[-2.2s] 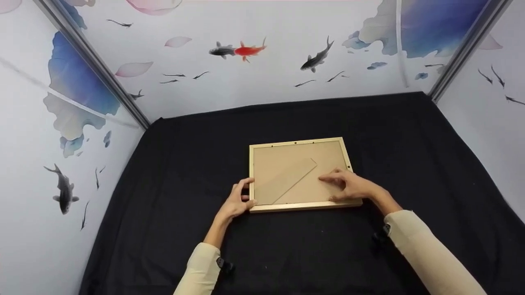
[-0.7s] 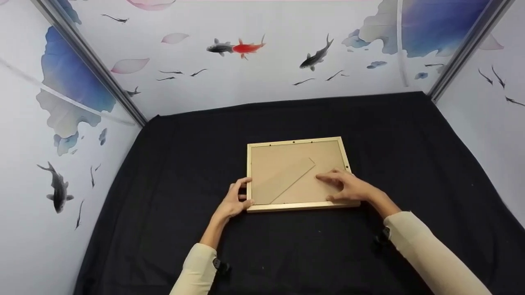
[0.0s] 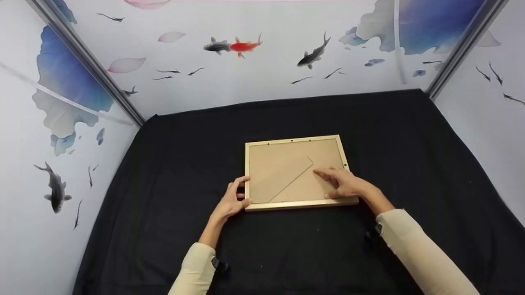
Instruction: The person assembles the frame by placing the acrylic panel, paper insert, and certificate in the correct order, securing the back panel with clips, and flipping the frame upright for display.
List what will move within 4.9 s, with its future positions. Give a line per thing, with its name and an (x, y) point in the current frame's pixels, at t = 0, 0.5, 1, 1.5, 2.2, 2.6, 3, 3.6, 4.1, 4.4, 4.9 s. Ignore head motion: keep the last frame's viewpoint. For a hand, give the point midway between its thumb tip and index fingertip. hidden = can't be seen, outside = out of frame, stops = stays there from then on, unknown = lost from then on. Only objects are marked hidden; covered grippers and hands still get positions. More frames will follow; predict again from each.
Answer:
left hand: (254, 190) (259, 186) (281, 193) (286, 191) stops
right hand: (323, 184) (327, 185) (340, 187) (345, 186) stops

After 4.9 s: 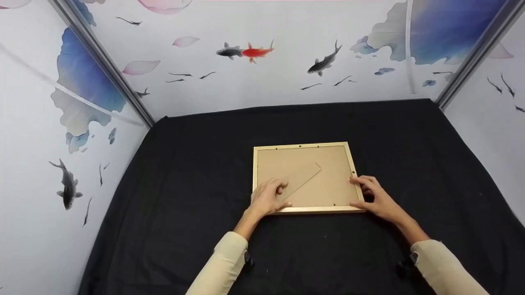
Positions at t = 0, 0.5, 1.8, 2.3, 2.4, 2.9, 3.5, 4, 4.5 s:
left hand: (293, 194) (293, 194) (269, 188) stops
right hand: (354, 191) (351, 186) (325, 159) stops

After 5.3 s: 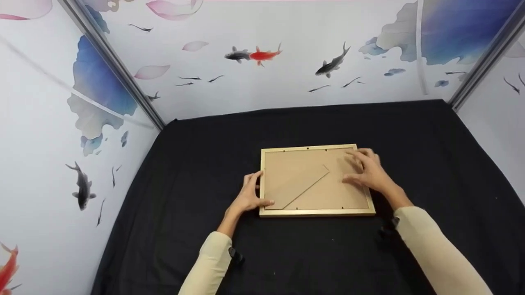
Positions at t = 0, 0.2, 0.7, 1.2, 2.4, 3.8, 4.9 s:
left hand: (272, 185) (272, 180) (272, 181) (272, 181) (274, 180) (274, 179) (285, 163)
right hand: (347, 167) (360, 174) (363, 181) stops

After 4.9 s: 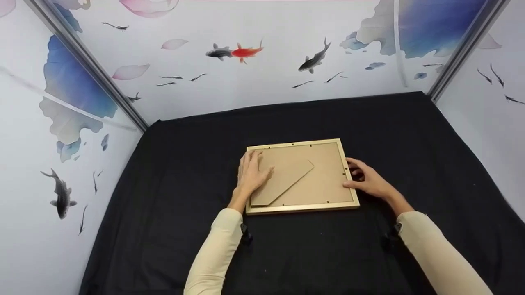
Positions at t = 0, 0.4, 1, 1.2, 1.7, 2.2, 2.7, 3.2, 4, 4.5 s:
left hand: (271, 160) (274, 155) (277, 156) (277, 156) (277, 156) (277, 157) (277, 158) (274, 156) (265, 164) (252, 182)

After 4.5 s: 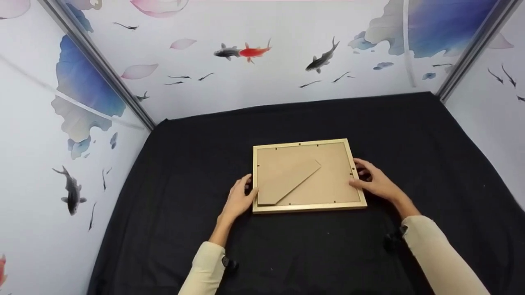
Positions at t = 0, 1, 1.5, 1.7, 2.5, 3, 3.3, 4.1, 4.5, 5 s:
wooden picture frame with hinged stand: (305, 175) (305, 175) (305, 175) (305, 175) (305, 175) (305, 175) (305, 175) (305, 176) (305, 176) (308, 163)
left hand: (258, 181) (259, 182) (259, 181) (259, 182) (259, 182) (260, 180) (260, 179) (260, 179) (260, 179) (262, 166)
right hand: (354, 171) (343, 170) (300, 182) (285, 189) (268, 198) (268, 196) (268, 196) (282, 171) (298, 154) (335, 122)

